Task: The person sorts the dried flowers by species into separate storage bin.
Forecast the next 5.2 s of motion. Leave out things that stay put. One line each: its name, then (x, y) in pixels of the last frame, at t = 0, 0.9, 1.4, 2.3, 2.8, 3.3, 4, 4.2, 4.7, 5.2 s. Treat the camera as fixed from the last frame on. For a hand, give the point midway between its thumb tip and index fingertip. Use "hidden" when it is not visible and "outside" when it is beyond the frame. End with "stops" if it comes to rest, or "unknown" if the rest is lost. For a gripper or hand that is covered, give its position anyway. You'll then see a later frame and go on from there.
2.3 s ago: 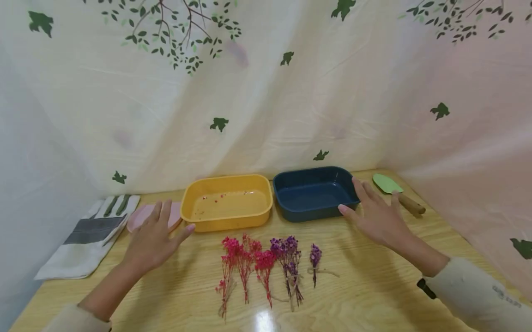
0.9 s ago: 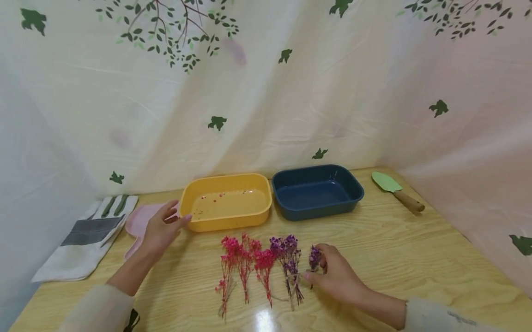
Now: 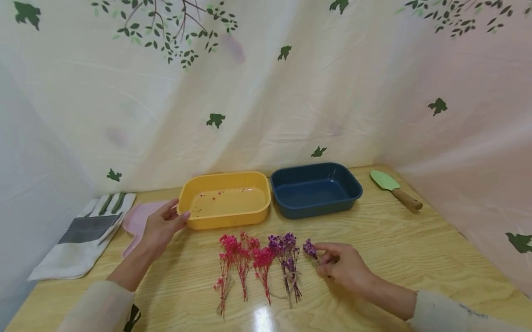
small purple dried flower bunch: (313, 253) (288, 197) (258, 180) (235, 182) (225, 205) stops
right hand: (316, 257) (292, 202) (262, 182) (236, 185) (236, 184) (273, 214) (297, 260) (297, 266) (296, 268) (298, 264)

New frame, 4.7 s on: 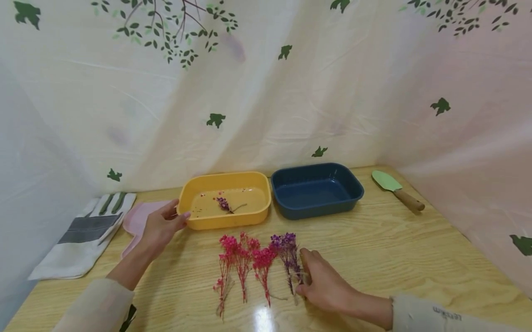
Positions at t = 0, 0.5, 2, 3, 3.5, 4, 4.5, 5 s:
long purple dried flower bunch: (285, 259) (285, 256) (299, 244) (248, 183) (233, 183) (236, 199) stops
right hand: (296, 270) (298, 265) (303, 248) (252, 187) (233, 185) (237, 183) (267, 203) (298, 232)

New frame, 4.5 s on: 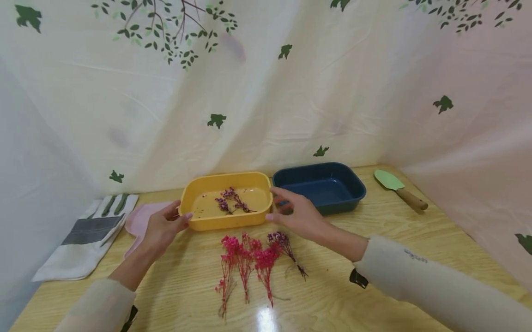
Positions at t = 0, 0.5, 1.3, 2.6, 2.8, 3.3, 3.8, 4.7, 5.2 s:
purple dried flower bunch: (288, 250) (288, 250) (288, 249) (273, 207) (263, 196) (243, 181) (237, 192) stops
left hand: (186, 206) (187, 207) (186, 206) (186, 206) (186, 206) (187, 206) (186, 206) (184, 207) (179, 220)
right hand: (269, 203) (300, 233) (291, 258) (279, 218) (268, 207) (247, 189) (241, 185) (265, 179) (327, 179)

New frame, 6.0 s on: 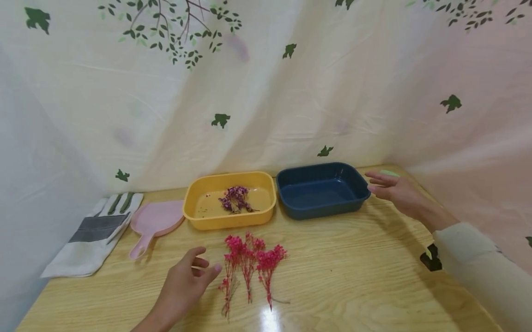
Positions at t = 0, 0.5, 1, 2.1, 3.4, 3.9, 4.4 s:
pink dried flower bunch: (231, 266) (231, 266) (231, 266) (225, 265) (267, 211) (289, 191) (297, 181)
left hand: (215, 255) (219, 260) (226, 267) (228, 279) (274, 219) (296, 198) (304, 186)
right hand: (369, 180) (364, 190) stops

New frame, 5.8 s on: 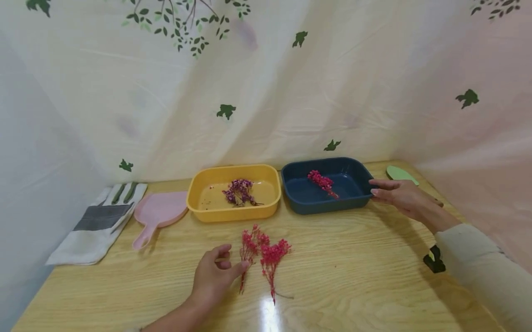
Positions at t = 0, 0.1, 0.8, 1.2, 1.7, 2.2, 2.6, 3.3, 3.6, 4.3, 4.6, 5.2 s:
pink dried flower bunch: (248, 254) (248, 254) (248, 253) (241, 251) (254, 241) (284, 213) (293, 185) (298, 170) (299, 170) (305, 185) stops
left hand: (240, 253) (244, 255) (247, 266) (243, 270) (260, 260) (290, 232) (299, 201) (305, 181) (307, 179) (302, 185) (287, 208) (267, 274)

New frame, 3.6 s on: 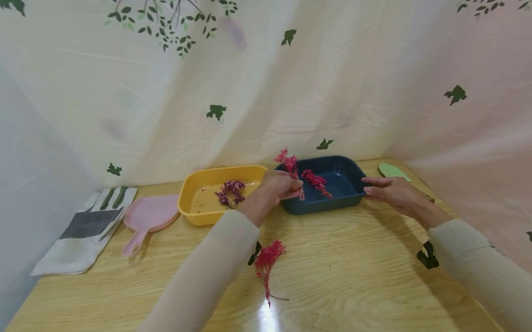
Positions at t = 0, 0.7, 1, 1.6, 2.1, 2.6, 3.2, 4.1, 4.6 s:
pink dried flower bunch: (291, 170) (297, 186) stops
bright pink dried flower bunch: (266, 263) (266, 263) (266, 263) (266, 263) (264, 261) (257, 256) (279, 207) (291, 174) (293, 176)
left hand: (300, 179) (294, 185) (280, 209) (261, 276) (253, 281) (259, 275) (281, 225) (298, 188) (302, 181)

